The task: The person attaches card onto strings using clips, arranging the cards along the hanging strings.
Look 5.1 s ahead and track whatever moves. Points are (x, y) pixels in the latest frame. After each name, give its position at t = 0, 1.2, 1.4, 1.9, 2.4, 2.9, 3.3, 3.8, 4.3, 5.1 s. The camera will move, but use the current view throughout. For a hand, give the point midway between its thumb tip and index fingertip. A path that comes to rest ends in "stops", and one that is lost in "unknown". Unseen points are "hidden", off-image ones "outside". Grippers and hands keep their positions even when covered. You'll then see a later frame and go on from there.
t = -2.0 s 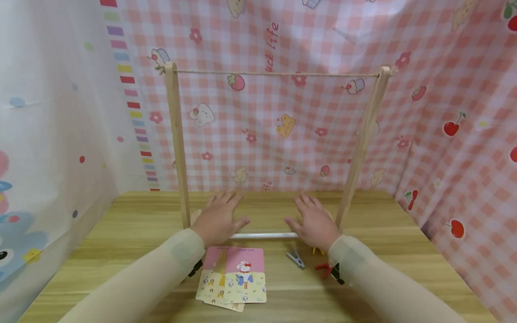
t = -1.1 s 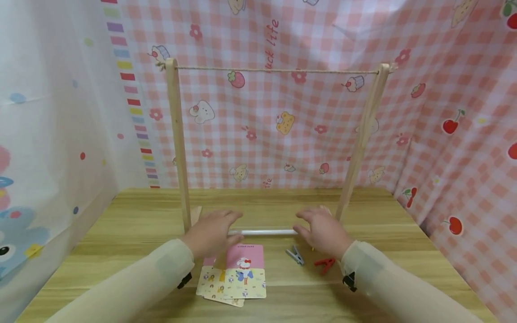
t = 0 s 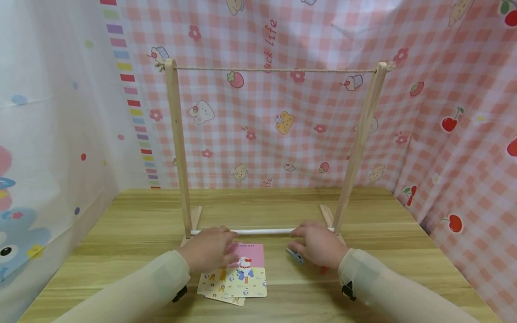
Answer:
pink and yellow rabbit card: (246, 270) (246, 270) (246, 270) (245, 270) (244, 269) (244, 266) (246, 264) (248, 252) (246, 234) (243, 201)
gray clip: (296, 256) (293, 252) (292, 252) (292, 253) (291, 254) (291, 243) (293, 234) (293, 224) (290, 213) (287, 191)
left hand: (240, 244) (238, 256) (238, 256) (239, 255) (237, 249) (237, 245) (237, 239) (236, 234) (233, 221) (230, 191)
right hand: (286, 238) (286, 253) (287, 255) (289, 254) (288, 252) (285, 240) (286, 233) (287, 223) (287, 211) (282, 190)

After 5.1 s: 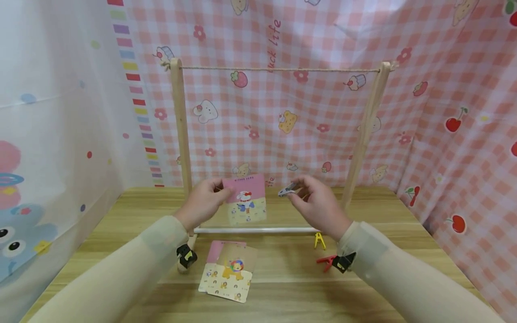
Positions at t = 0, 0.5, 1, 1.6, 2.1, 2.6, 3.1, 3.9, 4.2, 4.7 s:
pink and yellow rabbit card: (246, 199) (241, 186) (238, 171) (235, 153) (235, 140) (235, 129) (235, 124) (234, 117) (235, 114) (233, 110)
gray clip: (289, 189) (283, 176) (277, 161) (270, 137) (267, 120) (267, 104) (264, 96) (261, 84) (261, 79) (257, 66)
left hand: (234, 190) (228, 177) (224, 162) (225, 140) (225, 127) (224, 118) (222, 110) (223, 101) (222, 99) (222, 95)
right hand: (285, 189) (282, 175) (275, 162) (270, 138) (268, 121) (269, 105) (267, 99) (263, 87) (263, 83) (258, 69)

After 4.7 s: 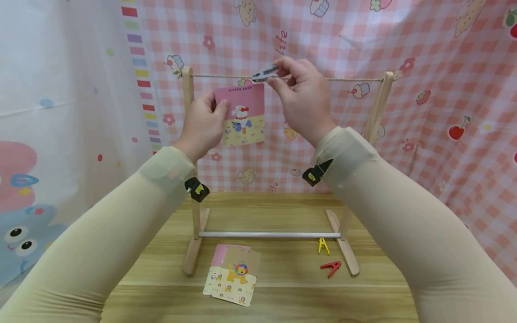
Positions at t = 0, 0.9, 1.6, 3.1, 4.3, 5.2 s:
gray clip: (265, 74) (255, 79) (251, 86) (250, 92) (250, 91) (250, 85)
left hand: (230, 101) (231, 102) (230, 106) (231, 112) (233, 112) (234, 107)
right hand: (266, 77) (253, 81) (251, 87) (248, 88) (249, 85) (251, 80)

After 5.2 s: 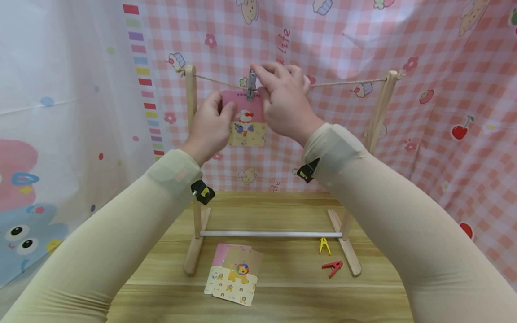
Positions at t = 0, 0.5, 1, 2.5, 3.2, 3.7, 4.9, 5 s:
left hand: (236, 106) (233, 99) (227, 100) (244, 201) (245, 236) (245, 255) (238, 272) (239, 273)
right hand: (254, 79) (256, 77) (269, 93) (312, 204) (315, 231) (319, 251) (324, 266) (324, 266)

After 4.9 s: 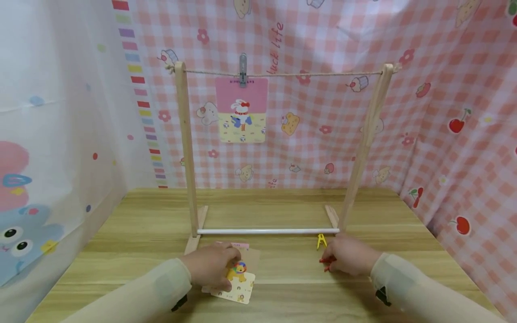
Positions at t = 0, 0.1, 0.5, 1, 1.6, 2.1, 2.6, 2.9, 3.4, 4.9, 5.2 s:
tan and yellow lion card: (236, 273) (236, 273) (236, 273) (236, 272) (236, 273) (237, 274) (237, 274) (237, 273) (237, 271) (241, 267) (243, 263)
red clip: (327, 263) (327, 263) (328, 263) (328, 261) (325, 259) (324, 259) (322, 258) (321, 255) (318, 246) (309, 239) (309, 238)
left hand: (236, 271) (236, 271) (236, 270) (237, 271) (236, 261) (237, 261) (236, 260) (236, 259) (233, 257) (233, 241) (233, 239)
right hand: (321, 262) (322, 262) (321, 263) (321, 262) (319, 264) (317, 263) (315, 261) (312, 256) (305, 242) (306, 233) (306, 232)

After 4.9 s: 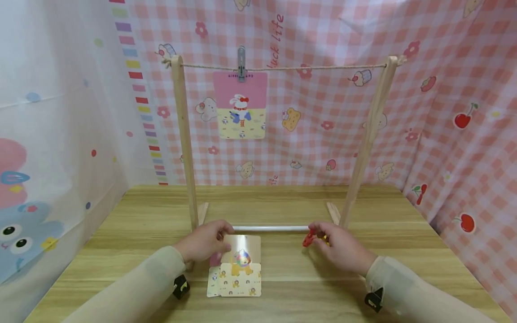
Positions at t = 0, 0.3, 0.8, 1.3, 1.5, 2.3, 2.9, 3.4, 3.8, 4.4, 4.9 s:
tan and yellow lion card: (241, 265) (243, 261) (245, 256) (250, 245) (252, 240) (256, 222) (261, 210) (264, 202) (267, 197) (269, 189) (272, 182)
red clip: (310, 237) (310, 236) (309, 234) (309, 231) (309, 229) (309, 219) (309, 209) (308, 201) (309, 193) (309, 185) (310, 178)
left hand: (233, 238) (233, 237) (235, 232) (237, 226) (237, 224) (241, 210) (247, 198) (249, 191) (252, 185) (255, 177) (258, 171)
right hand: (307, 231) (307, 230) (307, 228) (307, 225) (307, 224) (308, 216) (309, 206) (308, 198) (309, 190) (311, 182) (312, 177)

